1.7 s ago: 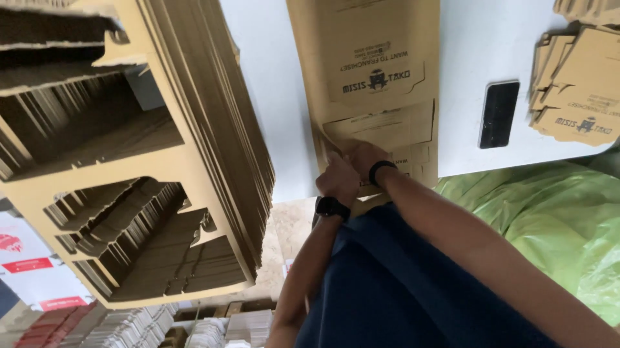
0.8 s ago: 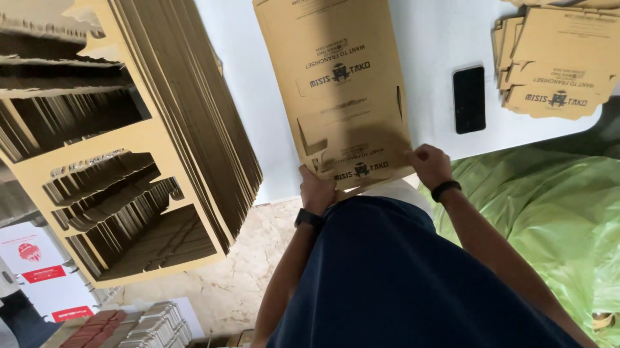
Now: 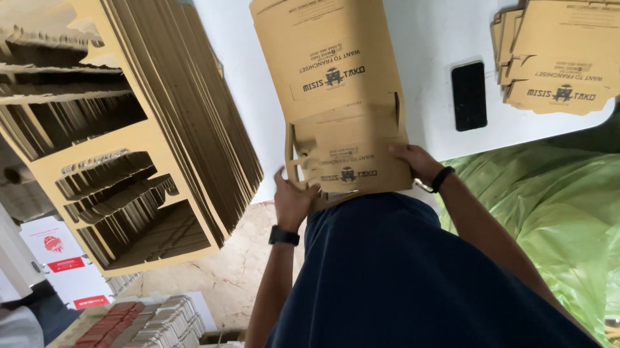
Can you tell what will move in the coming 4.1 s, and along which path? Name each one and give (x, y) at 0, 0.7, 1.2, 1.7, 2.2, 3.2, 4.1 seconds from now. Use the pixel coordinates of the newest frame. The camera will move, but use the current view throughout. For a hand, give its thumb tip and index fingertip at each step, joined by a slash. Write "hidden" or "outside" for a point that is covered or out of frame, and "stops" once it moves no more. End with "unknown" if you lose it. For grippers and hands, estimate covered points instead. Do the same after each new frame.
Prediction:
left hand: (321, 188)/(284, 165) (376, 128)/(336, 90) (385, 129)/(338, 93) (388, 147)/(342, 105) (387, 144)/(342, 106) (392, 157)/(373, 118) (368, 165)/(363, 104)
right hand: (387, 146)/(387, 149) (383, 150)/(395, 156) (398, 152)/(403, 146) (398, 151)/(401, 145) (400, 149)/(403, 144) (383, 158)/(397, 167) (381, 157)/(381, 163)

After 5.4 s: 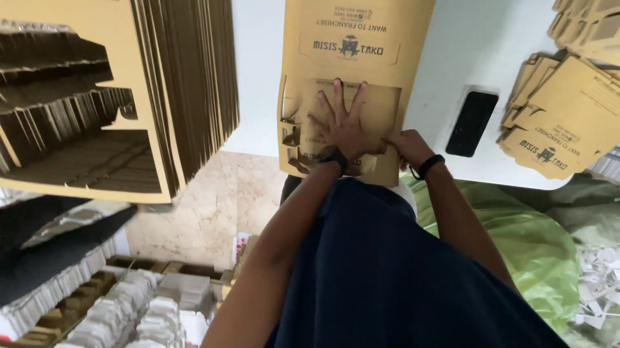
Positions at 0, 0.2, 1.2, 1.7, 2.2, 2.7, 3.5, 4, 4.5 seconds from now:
bunch of long brown die-cut cardboard sheets: (347, 63) (349, 62) (349, 63) (349, 59) (351, 62) (355, 60) (347, 73) (356, 80) (381, 84)
bunch of brown printed box blanks: hidden hidden hidden hidden hidden hidden (346, 134) (354, 167) (415, 202)
left hand: (387, 127)/(364, 82) (384, 137)/(367, 82) (374, 133)/(367, 79) (360, 112)/(373, 77) (375, 135)/(371, 85) (368, 137)/(370, 87) (350, 174)/(347, 166) (362, 154)/(358, 144) (376, 143)/(366, 129)
right hand: (382, 133)/(389, 147) (379, 132)/(388, 149) (371, 136)/(387, 150) (378, 131)/(387, 145) (395, 124)/(382, 139) (411, 120)/(393, 127) (356, 173)/(353, 172) (362, 178)/(367, 173) (420, 207)/(424, 194)

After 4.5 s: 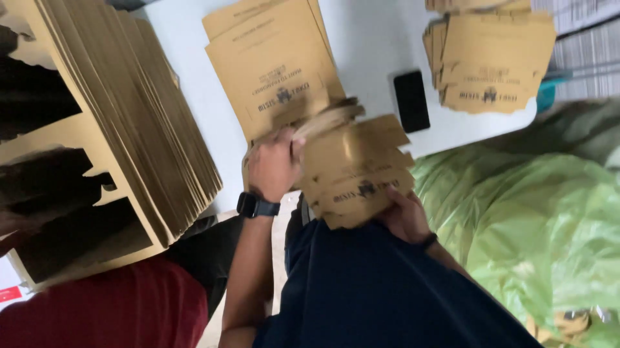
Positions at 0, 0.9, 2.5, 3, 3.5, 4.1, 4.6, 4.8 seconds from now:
bunch of long brown die-cut cardboard sheets: (283, 95) (291, 103) (227, 102) (294, 142) (317, 37) (276, 113) (283, 107) (278, 109)
bunch of brown printed box blanks: (356, 172) (504, 53) (489, 63) stops
left hand: (303, 140)/(294, 134) (328, 193)/(328, 187) outside (72, 107)/(168, 42) outside/(233, 249) (222, 27)/(223, 32) (234, 84)/(226, 71) (247, 173)/(234, 162)
right hand: (387, 185)/(388, 173) (518, 93)/(520, 83) (403, 123)/(426, 99) (354, 214)/(332, 151) (345, 139)/(340, 115) (334, 135)/(335, 147) (329, 134)/(337, 134) (326, 135)/(336, 136)

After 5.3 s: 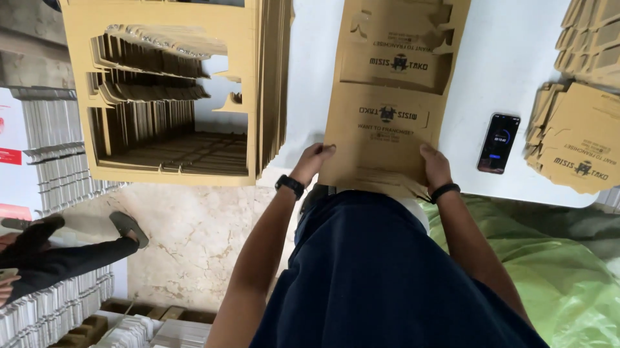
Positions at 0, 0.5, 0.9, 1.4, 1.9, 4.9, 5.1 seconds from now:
bunch of long brown die-cut cardboard sheets: (391, 93) (393, 95) (390, 94) (391, 94) (390, 92) (372, 90) (382, 92)
left hand: (340, 147)/(334, 143) (338, 152)/(325, 149) (332, 148)/(325, 152) (345, 149)/(333, 155) (333, 170)/(334, 169) (330, 94)/(319, 87) (350, 99)/(348, 107)
right hand: (414, 141)/(420, 143) (340, 167)/(350, 177) (342, 164)/(346, 170) (344, 156)/(354, 162) (339, 160)/(350, 170) unknown

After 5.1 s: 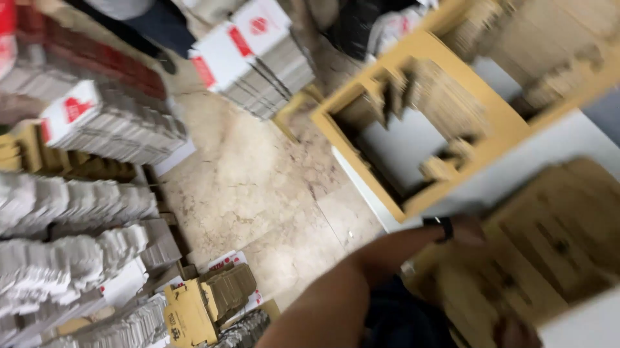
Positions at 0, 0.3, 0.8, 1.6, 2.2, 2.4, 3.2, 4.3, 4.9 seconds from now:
bunch of long brown die-cut cardboard sheets: (523, 266) (508, 271) (518, 272) (504, 266) stops
left hand: (485, 242)/(473, 243) (460, 250)/(450, 241) (459, 243)/(453, 243) (463, 277)/(457, 275) (451, 257)/(443, 250) (445, 247)/(440, 230) (446, 252)/(442, 242) (432, 269)/(416, 267) (436, 262)/(421, 253)
right hand: (505, 306)/(496, 325) (460, 262)/(460, 279) (464, 252)/(463, 269) (454, 282)/(461, 288) (458, 250)/(451, 266) (468, 247)/(459, 266) (444, 254)/(440, 264) (443, 252)/(441, 265) (444, 259)/(436, 269)

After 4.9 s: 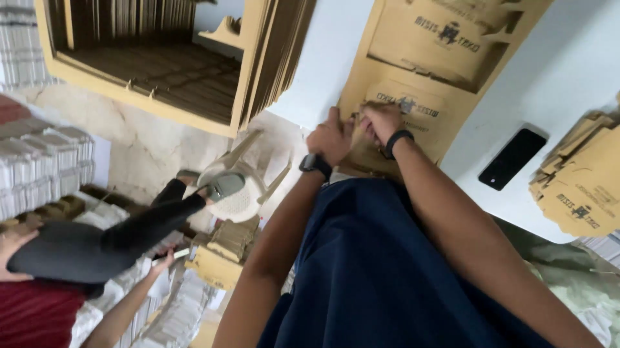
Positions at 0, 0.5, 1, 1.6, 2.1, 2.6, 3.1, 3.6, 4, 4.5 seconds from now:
bunch of long brown die-cut cardboard sheets: (418, 82) (414, 86) (421, 86) (413, 83) (415, 59) (410, 80) (403, 80) (405, 83) (406, 83) (415, 82)
left hand: (353, 121)/(339, 118) (361, 114)/(353, 109) (361, 110)/(350, 101) (369, 115)/(365, 110) (400, 99)/(406, 109) (350, 103)/(337, 87) (336, 102)/(335, 86) (356, 105)/(333, 68) (433, 122)/(390, 66) (438, 118)/(391, 61)
right hand: (362, 111)/(360, 125) (357, 141)/(365, 151) (368, 98)/(369, 111) (371, 105)/(372, 113) (354, 96)/(354, 98) (410, 122)/(408, 131) (430, 126)/(448, 122) (438, 117)/(447, 118) (437, 120)/(443, 120) (434, 107)/(447, 111)

